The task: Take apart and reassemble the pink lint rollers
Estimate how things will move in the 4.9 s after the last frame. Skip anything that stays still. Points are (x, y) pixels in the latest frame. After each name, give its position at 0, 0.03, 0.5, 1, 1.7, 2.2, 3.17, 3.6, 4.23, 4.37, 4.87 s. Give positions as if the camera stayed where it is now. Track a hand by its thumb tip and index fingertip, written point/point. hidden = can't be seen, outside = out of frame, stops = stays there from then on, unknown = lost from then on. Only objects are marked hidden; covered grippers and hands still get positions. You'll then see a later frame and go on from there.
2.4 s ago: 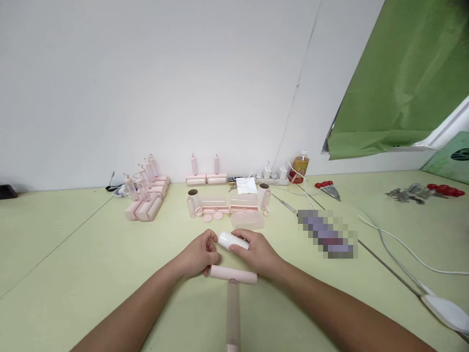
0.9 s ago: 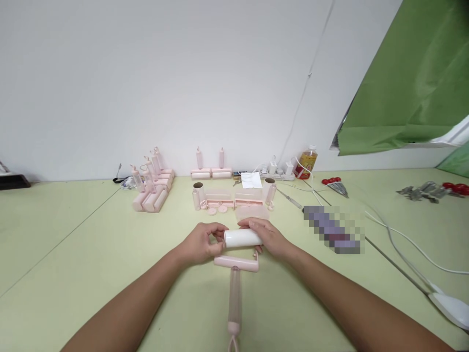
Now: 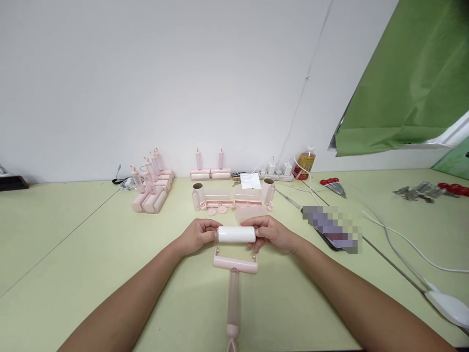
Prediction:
white adhesive roll: (236, 235) (236, 235) (234, 229) (233, 230) (230, 230) (230, 229) (282, 208) stops
pink roller frame: (235, 264) (235, 264) (235, 264) (235, 264) (235, 264) (235, 264) (235, 264) (235, 264) (239, 265) (237, 265) (226, 229)
translucent pink roller handle: (234, 303) (234, 303) (234, 303) (234, 303) (234, 303) (234, 303) (234, 303) (234, 303) (233, 303) (233, 303) (241, 250)
round pink end cap: (218, 235) (218, 235) (216, 229) (214, 228) (211, 230) hidden hidden hidden hidden (243, 234) hidden
left hand: (219, 236)/(225, 231) (219, 236)/(225, 231) (217, 234)/(223, 222) (213, 231)/(220, 226) (207, 231)/(213, 226) (221, 227)/(210, 236) (239, 244)/(234, 232) (277, 256)/(255, 236) (256, 250)/(247, 255) (249, 273)/(238, 270) (230, 229)/(223, 237)
right hand: (253, 234)/(241, 227) (252, 235)/(240, 227) (254, 231)/(243, 221) (251, 236)/(243, 225) (254, 238)/(242, 226) (251, 236)/(240, 226) (274, 200)/(278, 194) (272, 204)/(274, 197) (277, 197)/(279, 187) (280, 196)/(278, 189) (241, 250)/(237, 246)

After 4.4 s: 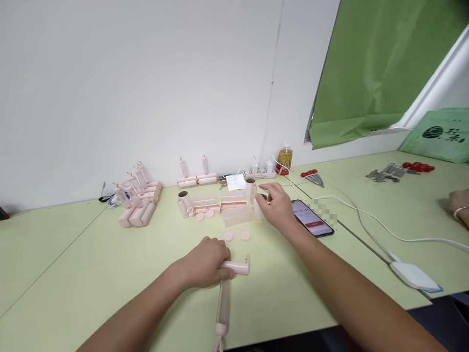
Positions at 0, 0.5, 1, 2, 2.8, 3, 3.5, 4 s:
pink roller frame: (231, 266) (216, 232) (217, 251) (198, 224) (240, 221) (240, 221) (242, 224) (238, 223)
translucent pink roller handle: (224, 304) (228, 251) (229, 249) (229, 241) (248, 210) (245, 238) (243, 245) (244, 238)
round pink end cap: (228, 236) hidden hidden hidden hidden hidden (240, 235) (231, 235)
left hand: (235, 272)/(225, 271) (214, 232)/(208, 241) (220, 245)/(226, 248) (202, 219)/(202, 225) (235, 225)/(234, 226) (234, 225)/(233, 228) (238, 225)/(237, 226) (231, 243)/(231, 229)
right hand: (259, 195)/(257, 187) (225, 251)/(223, 247) (231, 260)/(226, 254) (234, 243)/(231, 244) (252, 218)/(259, 220) (255, 246)/(261, 246) (253, 253)/(253, 254) (252, 245)/(254, 247)

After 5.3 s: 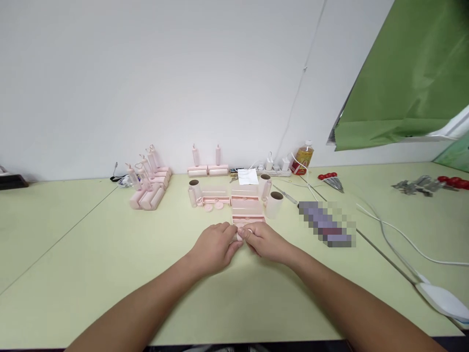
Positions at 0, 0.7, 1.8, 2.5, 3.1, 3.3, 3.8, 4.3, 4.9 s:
translucent pink roller handle: (245, 232) (270, 210) (237, 211) (274, 208) (271, 208) stops
round pink end cap: (239, 236) (252, 227) stops
left hand: (240, 243)/(236, 242) (225, 226)/(221, 230) (223, 217)/(217, 217) (236, 235)/(234, 233) (234, 235)/(233, 238) (234, 235)/(233, 239) (229, 231)/(230, 235) (218, 161)/(220, 155) (218, 149)/(219, 149)
right hand: (237, 230)/(249, 247) (264, 208)/(278, 222) (263, 219)/(261, 209) (271, 208)/(275, 211) (270, 206)/(268, 198) (270, 205)/(268, 196) (268, 204)/(265, 202) (239, 243)/(234, 242) (238, 243)/(230, 237)

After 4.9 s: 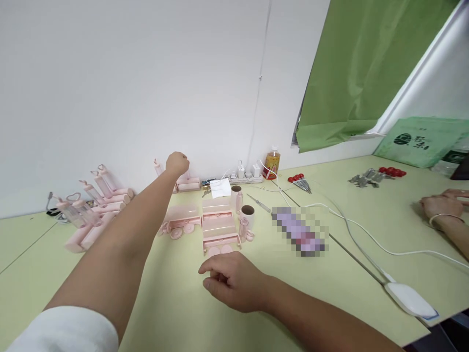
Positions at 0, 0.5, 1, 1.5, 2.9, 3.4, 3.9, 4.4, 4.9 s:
translucent roller cover: (189, 186) (193, 175) (223, 301) (199, 267) (183, 245) (185, 244) (183, 246) (165, 259) (165, 259)
white adhesive roll: hidden (193, 173) (206, 210) (222, 260) (221, 257) (220, 259) (221, 259) (189, 263) (192, 279)
pink roller frame: (188, 180) (194, 167) (210, 215) (230, 269) (223, 261) (223, 263) (224, 261) (194, 273) (187, 309)
translucent pink roller handle: (185, 168) (188, 142) (249, 251) (275, 266) (259, 249) (259, 251) (258, 246) (234, 276) outside
left hand: (186, 162)/(187, 162) (183, 127)/(186, 122) (228, 289)/(262, 271) (216, 271)/(223, 258) (174, 253)/(181, 229) (184, 251)/(179, 224) (184, 245)/(177, 224) (201, 258)/(204, 244) (197, 298)/(202, 284)
right hand: (209, 282)/(199, 276) (216, 245)/(214, 230) (213, 262)/(207, 235) (229, 263)/(226, 216) (225, 240)/(220, 230) (223, 242)/(218, 233) (223, 242)/(219, 238) (207, 287)/(201, 249) (206, 277)/(210, 262)

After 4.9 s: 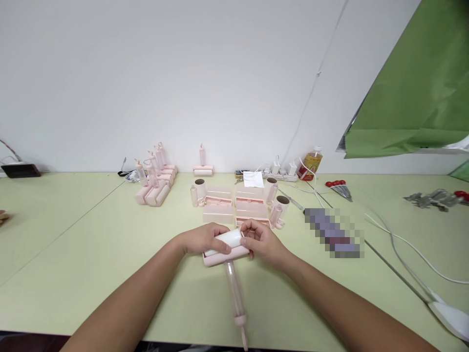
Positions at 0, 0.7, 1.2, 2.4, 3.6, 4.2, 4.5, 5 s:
white adhesive roll: (227, 241) (225, 250) (226, 248) (227, 220) (234, 223) (239, 221) (238, 220) (240, 233)
pink roller frame: (226, 255) (220, 268) (221, 266) (243, 268) stops
translucent pink roller handle: (235, 293) (225, 307) (223, 308) (258, 307) stops
round pink end cap: hidden hidden hidden (246, 229) (252, 227) (259, 213) (265, 214) (258, 227)
left hand: (231, 253)/(234, 247) (235, 271)/(239, 252) (230, 265)/(238, 249) (224, 208)/(219, 209) (231, 215)/(213, 214) (233, 216)/(222, 225) (232, 216)/(222, 220) (238, 233)/(229, 232)
right hand: (240, 240)/(242, 233) (236, 257)/(239, 248) (242, 257)/(243, 245) (240, 238)/(236, 218) (249, 229)/(242, 216) (261, 211)/(255, 211) (266, 211)/(255, 210) (257, 218)/(250, 229)

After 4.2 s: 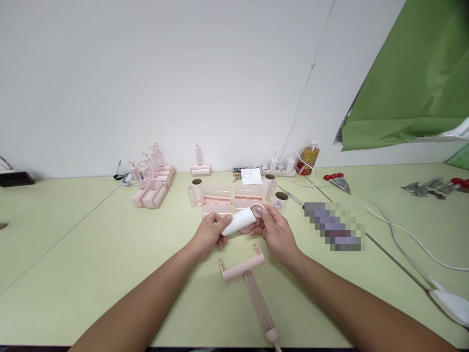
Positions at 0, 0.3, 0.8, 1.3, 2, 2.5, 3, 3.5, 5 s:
white adhesive roll: (238, 220) (237, 219) (239, 231) (243, 233) (245, 239) (249, 227) (250, 222) (205, 203) (193, 203)
pink roller frame: (243, 266) (243, 266) (243, 266) (243, 266) (243, 266) (243, 266) (243, 266) (243, 266) (250, 238)
translucent pink roller handle: (259, 305) (259, 305) (259, 305) (259, 305) (259, 305) (259, 305) (259, 305) (259, 305) (234, 234)
round pink end cap: (258, 210) (264, 212) (257, 224) (255, 226) (249, 230) (221, 220) (222, 229) (223, 238) (223, 238)
left hand: (232, 215)/(221, 224) (231, 215)/(220, 220) (237, 232)/(229, 232) (218, 234)/(216, 240) (242, 245)/(251, 233) (224, 226)/(219, 227) (227, 239)/(224, 239) (194, 194)/(188, 190) (235, 241)/(241, 238)
right hand: (260, 208)/(254, 209) (265, 208)/(254, 208) (256, 216)/(250, 227) (253, 218)/(244, 223) (248, 227)/(242, 238) (263, 213)/(253, 222) (271, 210)/(258, 217) (252, 224)/(244, 217) (247, 223)/(246, 224)

